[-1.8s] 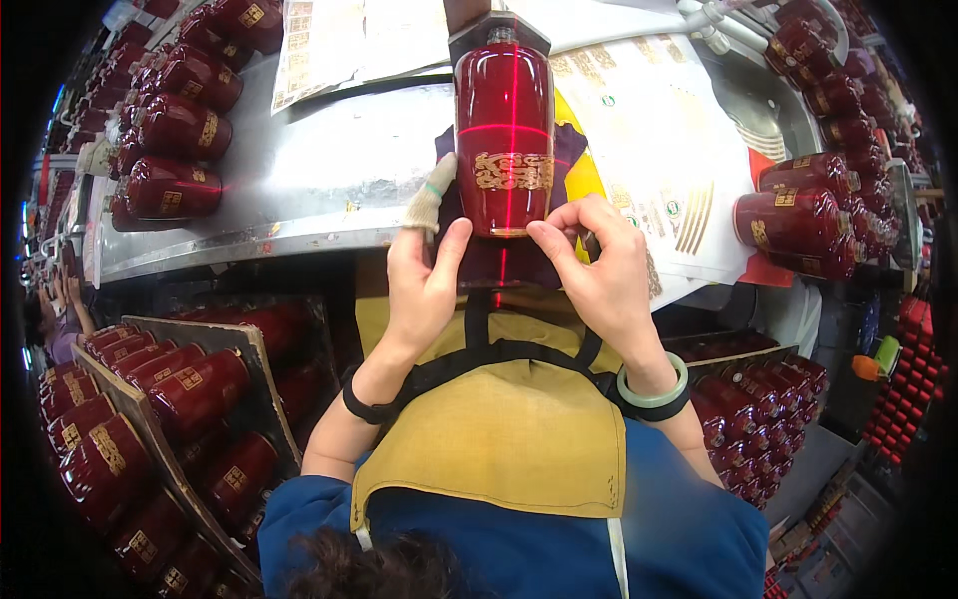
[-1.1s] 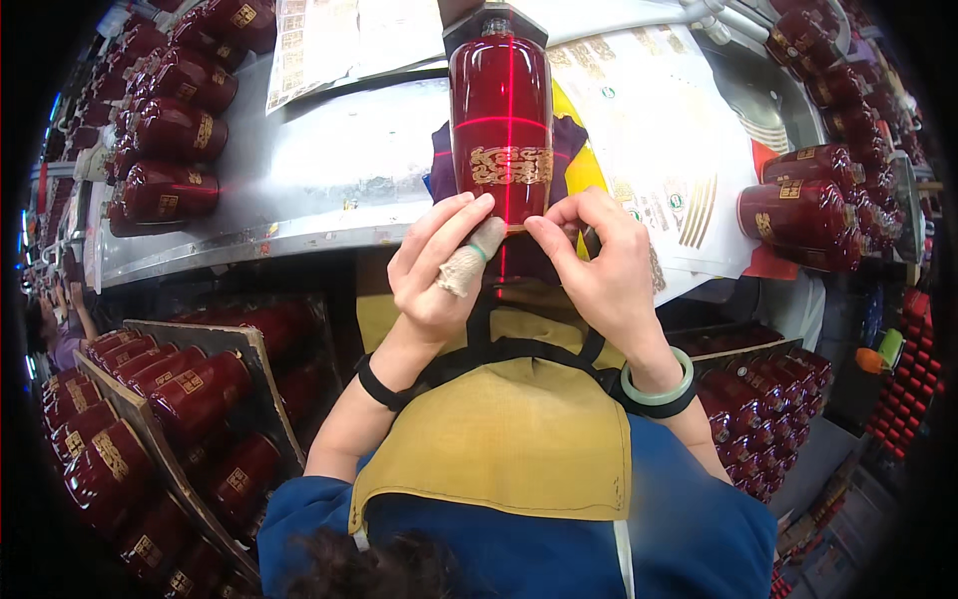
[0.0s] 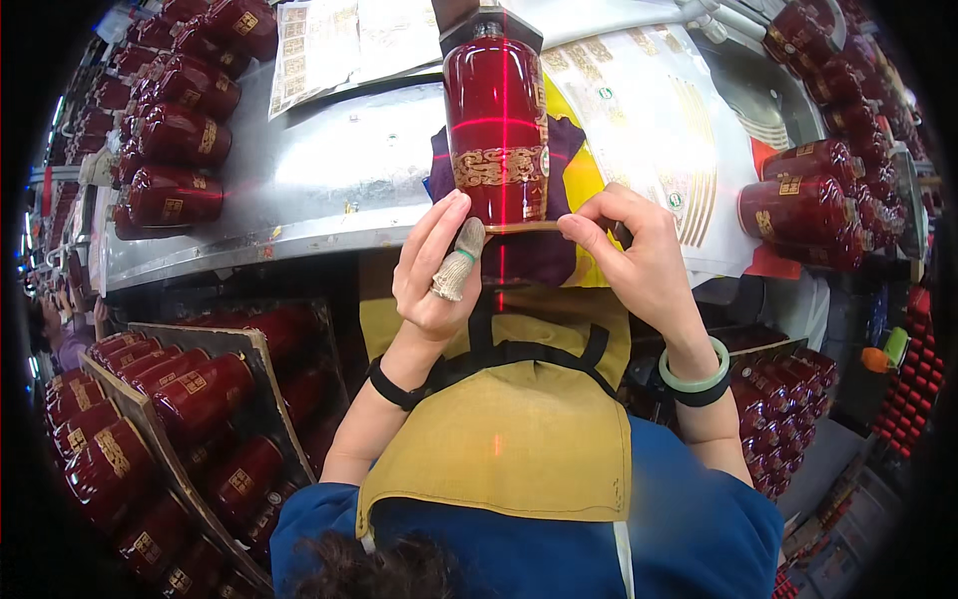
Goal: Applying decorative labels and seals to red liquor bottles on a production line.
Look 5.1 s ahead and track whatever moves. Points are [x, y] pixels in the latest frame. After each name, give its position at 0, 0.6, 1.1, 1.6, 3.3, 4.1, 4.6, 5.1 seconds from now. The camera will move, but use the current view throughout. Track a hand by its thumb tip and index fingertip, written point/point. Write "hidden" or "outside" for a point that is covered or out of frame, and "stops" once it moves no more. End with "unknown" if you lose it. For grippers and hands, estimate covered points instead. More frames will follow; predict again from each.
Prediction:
dark flat squeegee card: [621, 235] [613, 236] [613, 234] [612, 233] [605, 233] [602, 230] [606, 231] [595, 232]
left hand: [476, 226]/[469, 211] [482, 222]/[474, 206] [496, 221]/[490, 208] [495, 224]/[496, 210] [496, 220]/[495, 203] [502, 224]/[499, 199] [488, 223]/[484, 198] [475, 225]/[466, 203]
right hand: [564, 225]/[581, 229] [558, 228]/[574, 230] [558, 225]/[576, 226] [556, 224]/[572, 226] [548, 224]/[563, 224] [545, 221]/[561, 222] [548, 222]/[565, 224] [536, 224]/[555, 224]

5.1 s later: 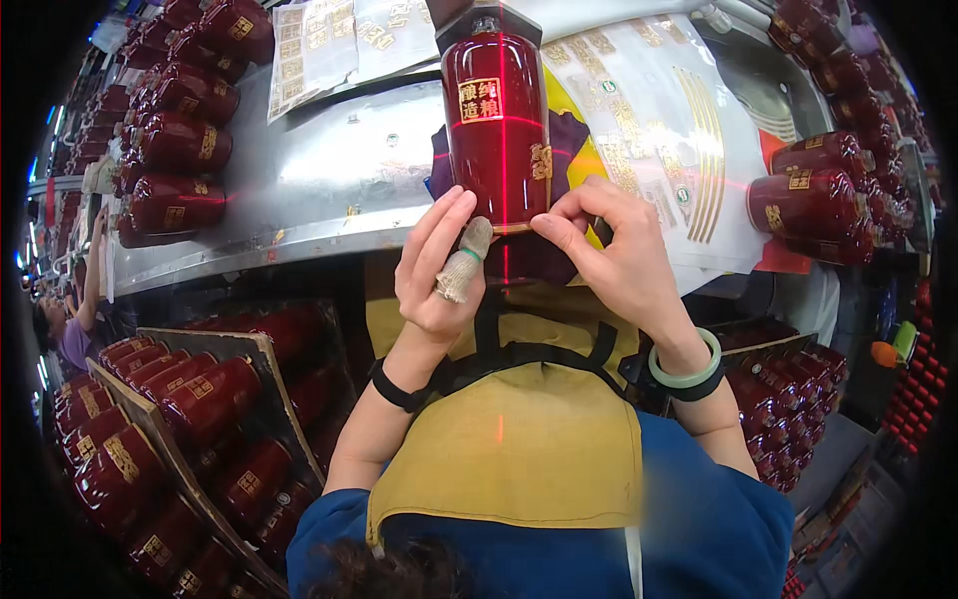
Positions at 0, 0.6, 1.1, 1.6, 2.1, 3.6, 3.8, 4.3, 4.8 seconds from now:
red liquor bottle with gold decals: [497, 127] [496, 127] [496, 126] [496, 126] [496, 127] [493, 128] [487, 129] [491, 128] [562, 230]
thin gold decal strip: [512, 228] [519, 226] [508, 229] [526, 224] [525, 226] [517, 227] [498, 229] [503, 229] [519, 352]
dark flat squeegee card: [600, 231] [615, 221] [586, 224] [592, 228] [585, 225] [567, 242] [547, 258] [588, 211] [709, 179]
left hand: [477, 225]/[467, 203] [480, 222]/[475, 203] [480, 227]/[476, 203] [495, 228]/[485, 208] [496, 240]/[492, 189] [482, 217]/[471, 170] [469, 228]/[450, 177] [422, 152]/[396, 108] [581, 244]/[578, 183]
right hand: [539, 223]/[560, 223] [555, 206]/[575, 213] [518, 223]/[550, 216] [586, 181]/[583, 170] [593, 196]/[589, 179] [568, 214]/[574, 207] [548, 228]/[554, 218] [594, 194]/[590, 181] [660, 155]/[670, 142]

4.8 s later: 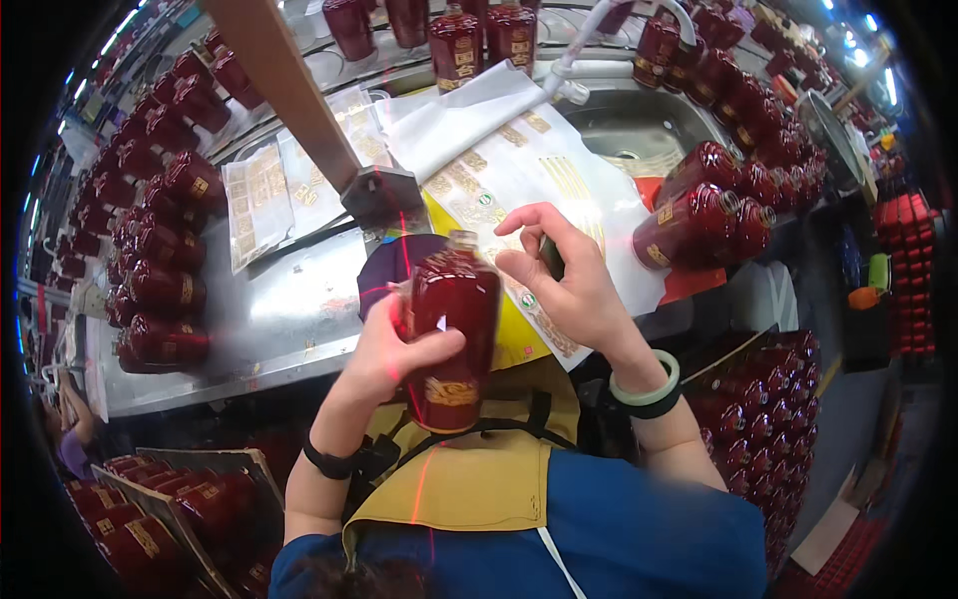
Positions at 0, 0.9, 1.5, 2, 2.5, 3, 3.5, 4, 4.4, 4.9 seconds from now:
red liquor bottle with gold decals: [451, 332] [434, 85] [420, 91] hidden hidden hidden [418, 94] stops
red liquor bottle with gold decals: hidden hidden hidden hidden hidden [99, 309] [119, 215] [397, 325] [398, 271] [396, 264]
thin gold decal strip: [448, 430] [431, 141] hidden hidden hidden hidden hidden [421, 136] stops
dark flat squeegee card: [551, 258] hidden hidden [513, 66] [560, 111] [553, 159] [422, 231] hidden hidden hidden
left hand: [460, 340]/[459, 293] [306, 278]/[279, 243] [102, 311]/[96, 318] [103, 292]/[102, 290] [103, 291]/[106, 289] [84, 282]/[89, 279] [53, 240]/[56, 224] [348, 236]/[341, 214] [400, 334]/[337, 244] [422, 335]/[363, 269]
right hand: [502, 256]/[514, 241] [431, 41]/[447, 38] [411, 35]/[432, 24] [478, 66]/[492, 69] [522, 101]/[530, 98] [512, 150]/[524, 145] [373, 271]/[368, 223] [381, 332]/[385, 274] [376, 245]/[393, 245] [551, 163]/[565, 155]

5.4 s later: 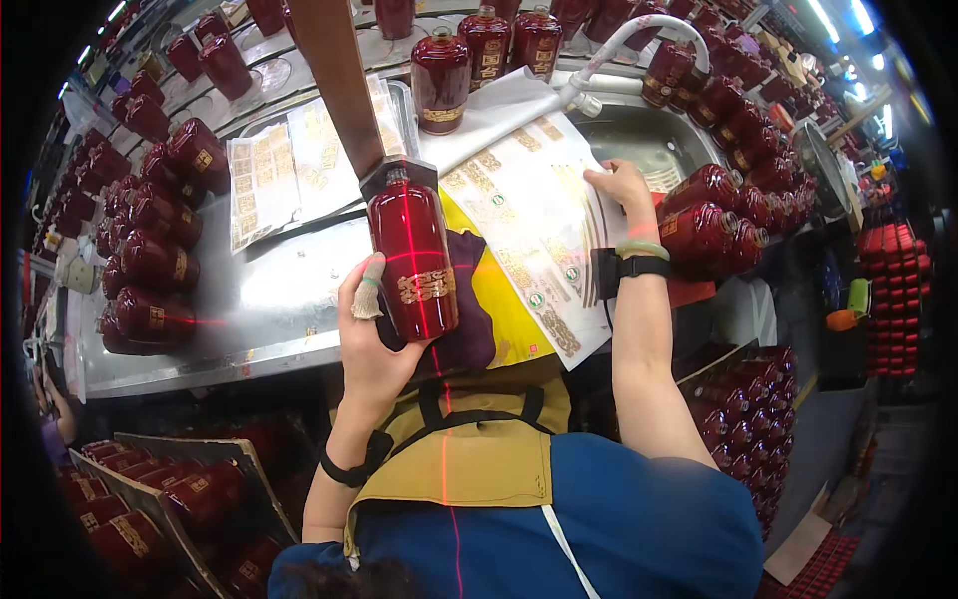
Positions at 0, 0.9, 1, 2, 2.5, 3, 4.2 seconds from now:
thin gold decal strip: hidden [515, 238] [508, 248] [437, 330] stops
dark flat squeegee card: hidden [570, 252] [565, 260] [499, 325] stops
left hand: [428, 326]/[380, 259] [432, 326]/[375, 266] [433, 326]/[376, 266] [420, 331]/[380, 280] [415, 328]/[379, 280] [419, 329]/[378, 281] [425, 333]/[422, 323]
right hand: [588, 172]/[602, 165] [533, 243]/[534, 238] [528, 251]/[529, 247] [450, 326]/[462, 324] stops

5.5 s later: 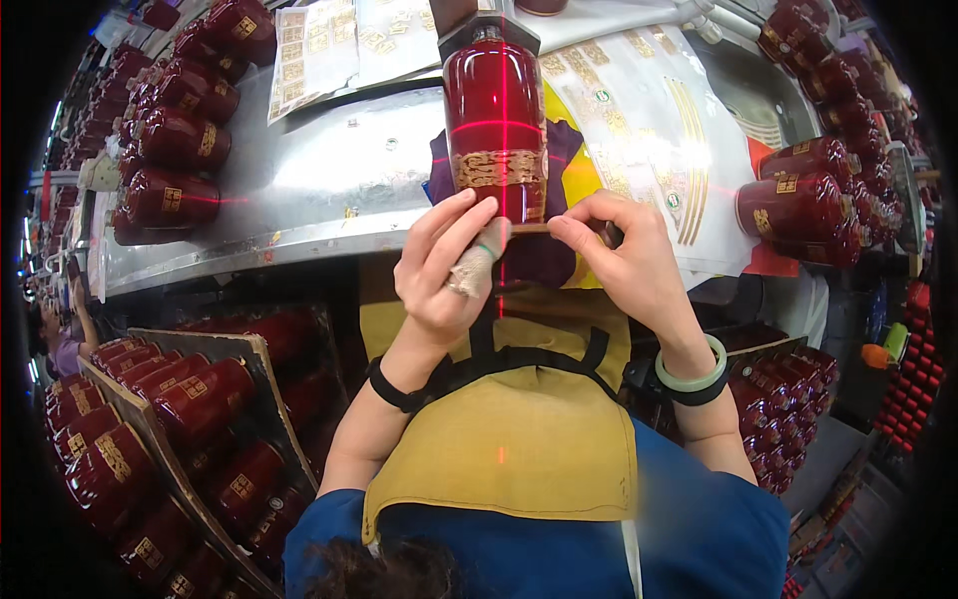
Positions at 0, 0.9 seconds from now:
left hand: [495, 224]/[489, 212] [477, 226]/[464, 204]

